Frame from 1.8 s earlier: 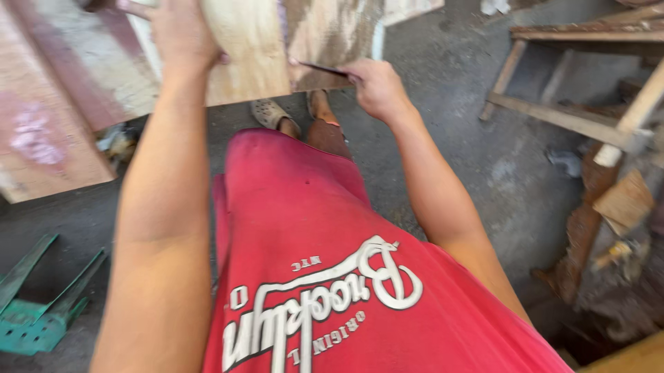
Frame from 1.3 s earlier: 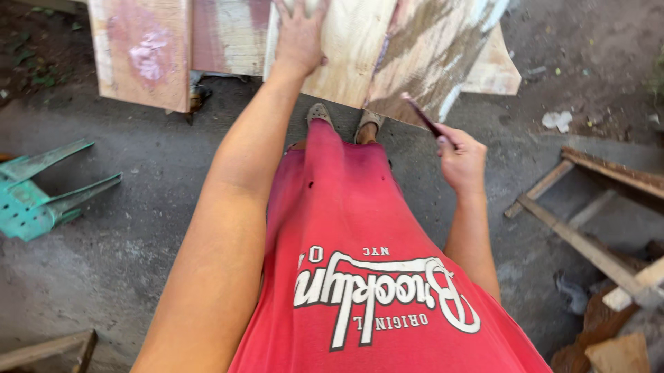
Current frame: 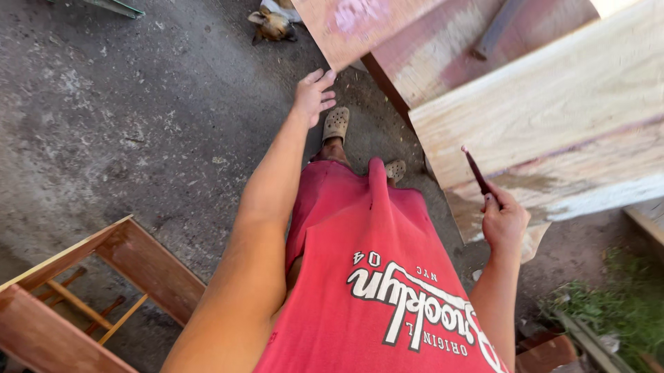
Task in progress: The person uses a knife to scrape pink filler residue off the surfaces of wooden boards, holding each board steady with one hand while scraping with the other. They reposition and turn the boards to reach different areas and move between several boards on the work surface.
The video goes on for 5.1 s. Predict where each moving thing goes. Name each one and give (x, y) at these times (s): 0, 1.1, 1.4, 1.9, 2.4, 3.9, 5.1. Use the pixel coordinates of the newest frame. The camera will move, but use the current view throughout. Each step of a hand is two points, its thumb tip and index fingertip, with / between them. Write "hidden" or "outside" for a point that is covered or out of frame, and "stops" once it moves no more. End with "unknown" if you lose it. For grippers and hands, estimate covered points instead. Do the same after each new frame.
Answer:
small wooden board with pink filler: (365, 15) (224, 121) (151, 144) (0, 161) outside outside outside
knife with dark handle: (476, 173) (314, 118) (189, 138) outside outside outside outside
left hand: (339, 66)/(333, 63) (223, 193)/(218, 179) (157, 215)/(151, 204) (6, 230)/(3, 219) outside outside outside
right hand: (490, 195)/(489, 182) (341, 126)/(331, 118) (209, 139)/(201, 133) (3, 165)/outside outside outside outside

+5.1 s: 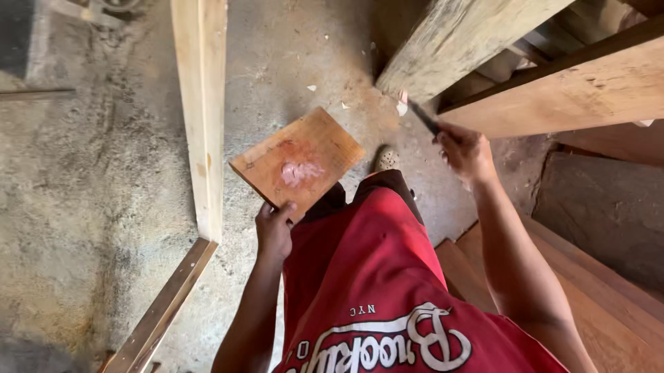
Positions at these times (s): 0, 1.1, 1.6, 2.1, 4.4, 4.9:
small wooden board with pink filler: (298, 164) (289, 85) (294, 91) (294, 92) (295, 90) (298, 85)
knife with dark handle: (424, 117) (364, 5) (366, 7) (368, 9) hidden hidden
left hand: (291, 203)/(284, 192) (288, 119)/(282, 112) (292, 123)/(287, 117) (292, 123)/(287, 117) (294, 120)/(291, 118) (296, 115)/(295, 114)
right hand: (436, 135)/(430, 124) outside unknown

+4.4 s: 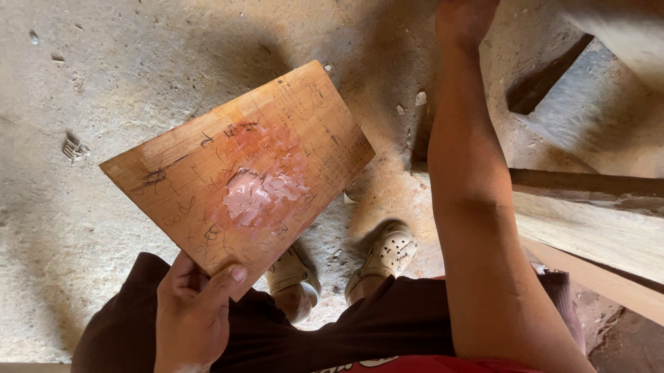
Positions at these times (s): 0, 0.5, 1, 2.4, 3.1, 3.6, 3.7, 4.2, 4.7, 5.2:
small wooden board with pink filler: (249, 174) (256, 167) (296, 187) outside outside outside outside outside outside outside
left hand: (238, 266)/(233, 247) (244, 258)/(242, 241) (267, 284)/(253, 251) unknown

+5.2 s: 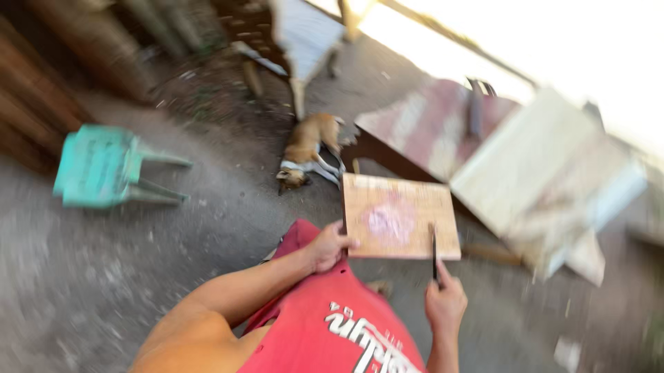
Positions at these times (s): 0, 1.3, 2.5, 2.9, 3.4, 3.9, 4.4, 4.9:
small wooden board with pink filler: (400, 217) (397, 146) stops
knife with dark handle: (434, 254) (438, 144) (439, 152) (437, 153) (445, 149) (431, 156) (437, 147) (440, 158)
left hand: (356, 243)/(361, 227) (375, 166)/(376, 163) (367, 175)/(371, 171) stops
right hand: (434, 282)/(439, 261) (442, 154)/(438, 140) (442, 166)/(439, 156) (442, 165)/(437, 153) (440, 163)/(437, 148) (438, 169)/(431, 155) (440, 162)/(435, 151) (438, 162)/(433, 150)

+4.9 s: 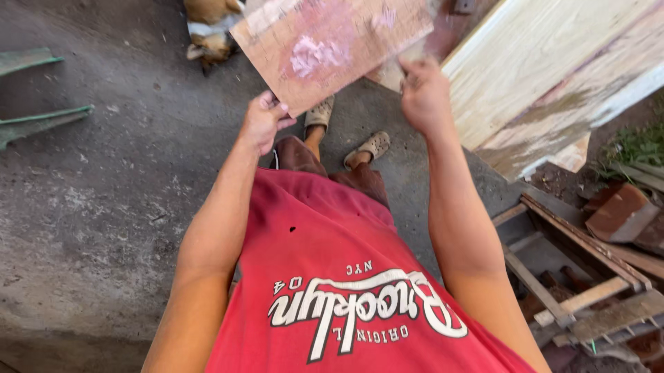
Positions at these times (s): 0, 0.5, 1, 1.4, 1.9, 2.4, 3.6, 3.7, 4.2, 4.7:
small wooden board with pink filler: (330, 37) (330, 37) (329, 43) (329, 43) (328, 41) (357, 45) stops
knife with dark handle: (400, 62) (390, 46) (409, 57) (406, 51) (395, 57) (455, 128) (537, 116) (539, 116) (549, 117) (551, 105)
left hand: (294, 95)/(299, 80) (291, 97)/(296, 81) (292, 99)/(296, 83) (293, 98)/(297, 84) (292, 92)/(296, 75) (335, 77)/(332, 33) (455, 137)/(495, 51) (455, 137)/(495, 51) (453, 136)/(491, 49) (449, 133)/(484, 49)
right hand: (396, 71)/(390, 46) (398, 73)/(394, 47) (406, 75)/(401, 47) (409, 67)/(402, 44) (398, 67)/(391, 40) (455, 151)/(458, 133) (536, 128)/(543, 110) (534, 126)/(544, 105) (539, 129)/(565, 106) (550, 124)/(553, 104)

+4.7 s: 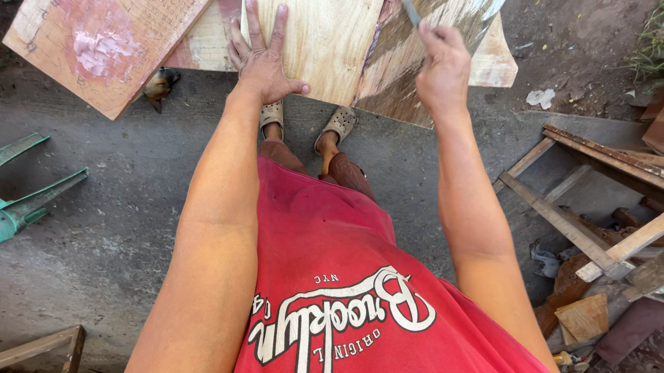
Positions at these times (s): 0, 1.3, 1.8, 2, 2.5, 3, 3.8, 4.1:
knife with dark handle: (412, 13) (404, 34) (408, 20) (400, 42) (424, 22) (432, 21) (419, 22) (435, 22)
right hand: (423, 36)/(413, 11) (421, 65)/(412, 43) (427, 48)/(414, 29) (428, 68)/(414, 52) (442, 54)/(435, 25) (440, 41)/(434, 14) (438, 46)/(426, 20) (446, 37)/(434, 8)

